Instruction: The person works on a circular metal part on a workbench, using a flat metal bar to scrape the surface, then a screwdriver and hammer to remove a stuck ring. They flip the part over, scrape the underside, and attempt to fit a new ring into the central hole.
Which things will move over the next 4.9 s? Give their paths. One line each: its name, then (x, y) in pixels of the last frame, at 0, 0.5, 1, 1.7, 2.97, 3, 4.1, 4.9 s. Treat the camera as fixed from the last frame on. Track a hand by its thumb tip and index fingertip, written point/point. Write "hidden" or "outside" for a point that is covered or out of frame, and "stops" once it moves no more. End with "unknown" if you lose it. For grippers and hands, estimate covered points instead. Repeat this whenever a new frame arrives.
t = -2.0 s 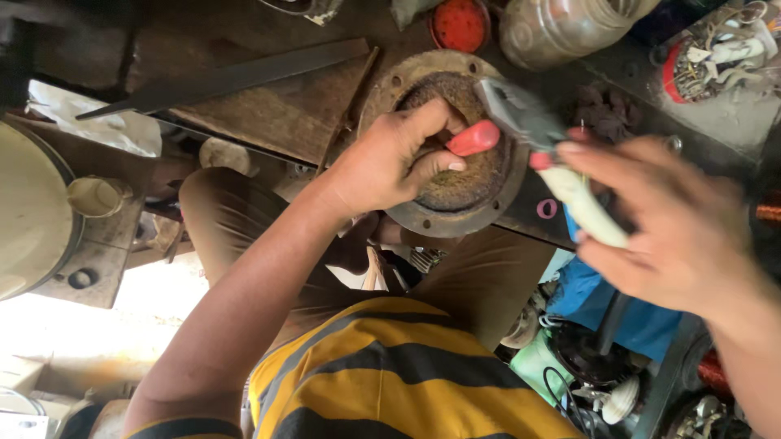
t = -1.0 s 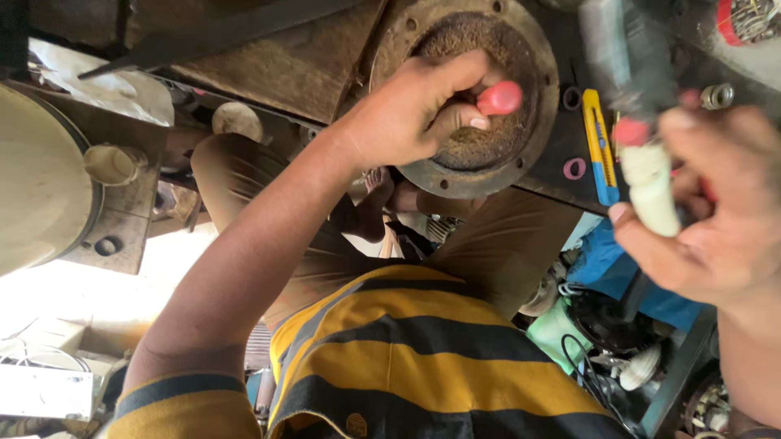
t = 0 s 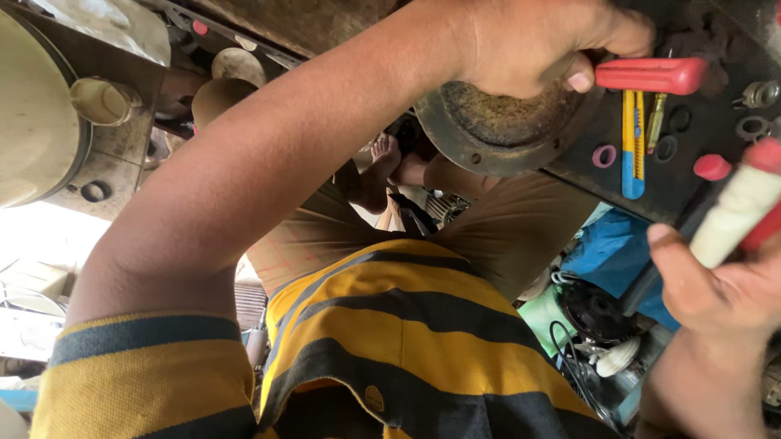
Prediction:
red-handled screwdriver: (616, 74) (605, 58) (580, 59) (573, 30) outside stops
pliers with white and red handles: (750, 195) (760, 201) (763, 250) (664, 147) (688, 206) stops
dark brown rag: (705, 43) (705, 43) (705, 43) (705, 43) (686, 97) (629, 92) (571, 90) (571, 90)
left hand: (587, 88)/(619, 65) (574, 78)/(618, 51) (559, 91)/(593, 49) (560, 59)/(581, 18) (466, 141)/(417, 64) (472, 141)/(421, 62) (472, 140)/(461, 78) (505, 144)/(483, 61)
right hand: (666, 231)/(732, 158) (664, 240)/(746, 170) (645, 235)/(723, 175) (604, 214)/(687, 151) (740, 104)/(776, 85) (673, 92)/(702, 76) (711, 56)/(716, 43) (656, 125)/(673, 104)

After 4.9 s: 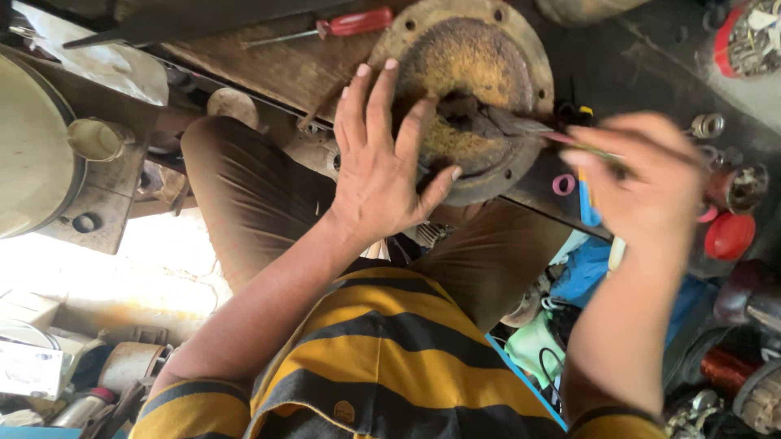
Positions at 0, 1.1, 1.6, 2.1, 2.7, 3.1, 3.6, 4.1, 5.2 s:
rusty circular metal part: (461, 100) (461, 100) (461, 100) (461, 100) (461, 100) (461, 100) (465, 103) (474, 123) (460, 141)
dark brown rag: (494, 122) (488, 120) (497, 127) (509, 133) (469, 117) (489, 118) (650, 124) stops
small yellow tester screwdriver: (580, 144) hidden hidden hidden (527, 134) (512, 127) (654, 115) (615, 134) (615, 134)
left hand: (453, 171)/(425, 97) (460, 169)/(429, 90) (464, 169)/(432, 86) (467, 166)/(429, 83) (465, 168)/(434, 86) (425, 109)/(360, 47) (418, 44)/(396, 34) (387, 70)/(391, 67) (374, 69)/(374, 62)
right hand: (588, 151)/(600, 132) (499, 100)/(512, 84) (494, 90)/(496, 85) (514, 85)/(501, 74) (500, 129)/(505, 116) (488, 131)/(512, 105) (645, 119)/(705, 95) (582, 128)/(558, 98) (572, 113)/(527, 89)

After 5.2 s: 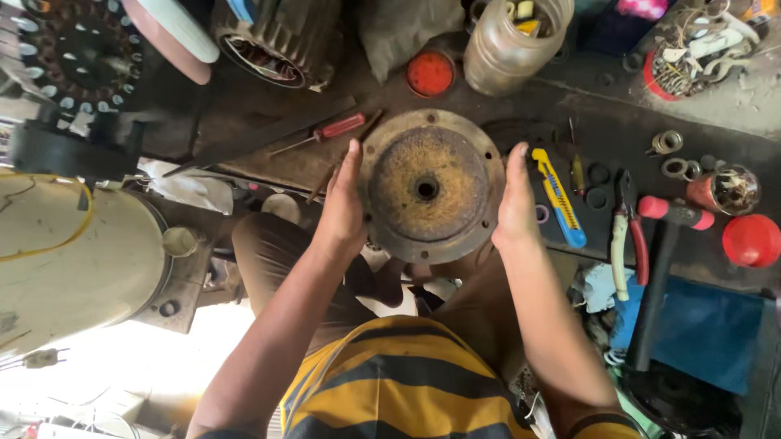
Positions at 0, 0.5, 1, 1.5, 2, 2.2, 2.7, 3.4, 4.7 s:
dark brown rag: (519, 137) (519, 137) (519, 140) (565, 111) stops
black seal ring: hidden (518, 157) (518, 157) (518, 157) (509, 195) (503, 229) (531, 197) (568, 197) (611, 212)
left hand: (350, 146)/(362, 145) (355, 181)/(343, 156) (314, 215)/(291, 191) (319, 220)/(305, 203) (393, 233)/(382, 217) (428, 272)/(417, 250) (390, 270)/(382, 252) (413, 256)/(397, 207) (335, 153)/(323, 135)
right hand: (525, 148)/(494, 140) (566, 184)/(568, 186) (515, 189)/(524, 166) (549, 162)/(556, 150) (507, 217)/(516, 201) (498, 251)/(507, 233) (531, 224)/(534, 208) (568, 220)/(576, 201) (579, 211)/(590, 197)

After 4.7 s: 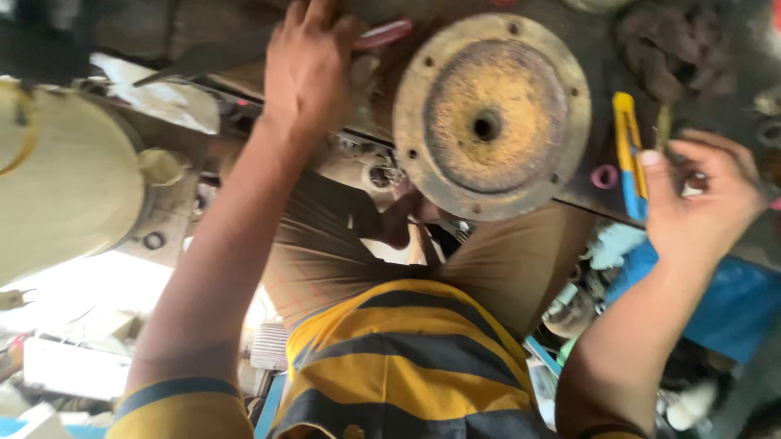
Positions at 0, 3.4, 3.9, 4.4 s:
red-handled screwdriver: (364, 40) hidden hidden (577, 113)
pliers with white and red handles: hidden (717, 146) (700, 138) (695, 136)
left hand: (362, 67)/(349, 41) (493, 118)/(484, 137) unknown
right hand: (651, 174)/(669, 158) (655, 179)/(653, 174) (647, 172)/(634, 170) (652, 197)/(653, 157)

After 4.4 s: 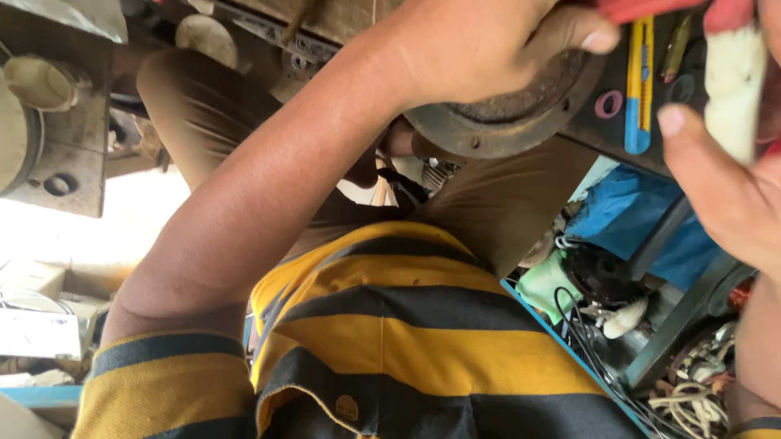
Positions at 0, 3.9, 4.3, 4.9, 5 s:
red-handled screwdriver: (622, 7) hidden (610, 18) (602, 14) (597, 13)
pliers with white and red handles: (738, 49) hidden hidden (689, 85) (742, 104)
right hand: (682, 124)/(690, 74) (670, 135)/(681, 102) (698, 161)/(717, 129) (671, 170)/(703, 131) (672, 169)/(721, 99)

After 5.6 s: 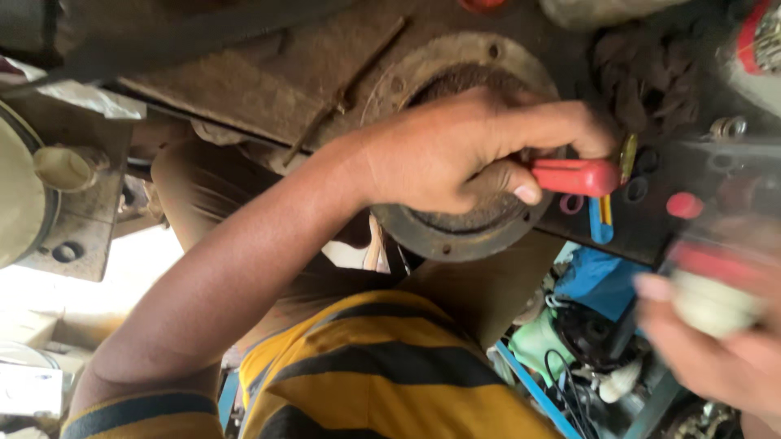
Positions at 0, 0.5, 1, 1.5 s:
red-handled screwdriver: (547, 174) (535, 186) (519, 173) (520, 178)
pliers with white and red handles: (720, 262) (629, 255) (588, 231) (573, 212)
left hand: (539, 205)/(596, 153) (526, 213)/(583, 168) (515, 203)/(562, 151) (518, 199)/(545, 161)
right hand: (646, 272)/(683, 232) (613, 285)/(649, 231) (606, 277)/(630, 230) (597, 264)/(612, 214)

